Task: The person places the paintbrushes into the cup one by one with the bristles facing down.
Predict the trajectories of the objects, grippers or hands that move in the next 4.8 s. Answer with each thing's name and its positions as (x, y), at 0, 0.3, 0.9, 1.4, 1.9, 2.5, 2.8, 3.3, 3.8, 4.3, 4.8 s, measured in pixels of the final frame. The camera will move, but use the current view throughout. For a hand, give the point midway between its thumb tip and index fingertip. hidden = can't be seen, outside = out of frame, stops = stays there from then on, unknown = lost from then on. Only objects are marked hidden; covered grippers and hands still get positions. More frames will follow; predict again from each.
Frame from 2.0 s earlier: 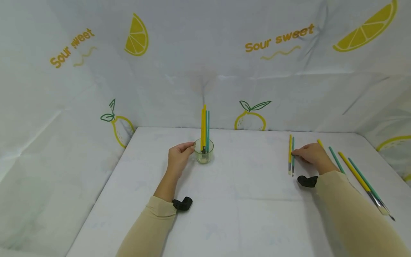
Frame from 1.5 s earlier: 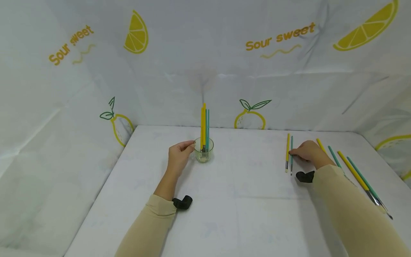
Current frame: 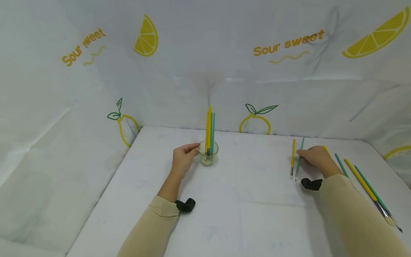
thin teal paintbrush: (300, 158) (297, 147) (269, 133) (244, 128) (227, 121) (218, 132) (216, 134) stops
right hand: (308, 156) (304, 145) (271, 136) (246, 129) (229, 124) (221, 133) (220, 135) (219, 136) (218, 137) (223, 137) (251, 134)

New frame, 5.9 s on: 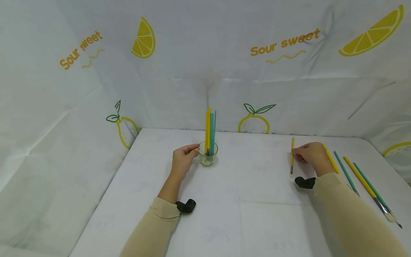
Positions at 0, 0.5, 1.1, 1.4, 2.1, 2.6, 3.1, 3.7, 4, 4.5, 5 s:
thin yellow paintbrush: (292, 157) (292, 158) (291, 158) (292, 157) (295, 155) (289, 149) (266, 131) (229, 120) (222, 122) (217, 132) (214, 136)
right hand: (300, 153) (298, 158) (298, 157) (299, 156) (301, 155) (294, 147) (270, 133) (231, 124) (225, 126) (221, 134) (218, 139)

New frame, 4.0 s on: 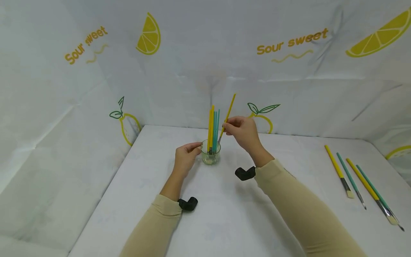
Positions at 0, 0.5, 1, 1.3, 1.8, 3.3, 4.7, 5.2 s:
thin yellow paintbrush: (226, 121) (221, 131) (218, 135) stops
right hand: (229, 125) (224, 133) (222, 137) (221, 138) (219, 139) (300, 141) (344, 166) unknown

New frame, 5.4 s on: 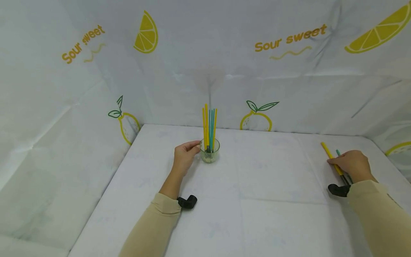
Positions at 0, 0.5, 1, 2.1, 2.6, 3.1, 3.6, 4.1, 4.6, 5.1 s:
wide yellow paintbrush: (333, 164) (329, 161) (299, 146) (241, 132) (228, 120) (223, 119) (220, 126) (216, 131) stops

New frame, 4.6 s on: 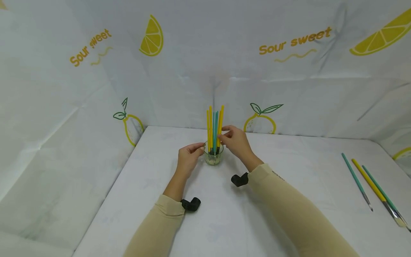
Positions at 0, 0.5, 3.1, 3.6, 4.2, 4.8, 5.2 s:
long teal paintbrush: (386, 198) (386, 198) hidden hidden (322, 153) (278, 142) (250, 133)
right hand: (224, 132) (242, 133) unknown

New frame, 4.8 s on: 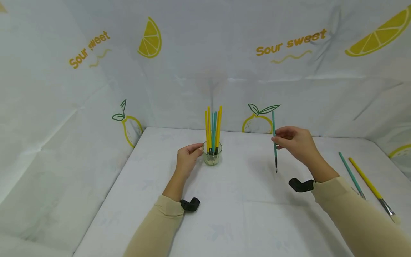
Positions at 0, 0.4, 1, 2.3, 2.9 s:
long teal paintbrush: (275, 141) (248, 133) (227, 122) (221, 135) (221, 135)
right hand: (279, 137) (253, 130) (232, 119) (226, 136) (264, 141)

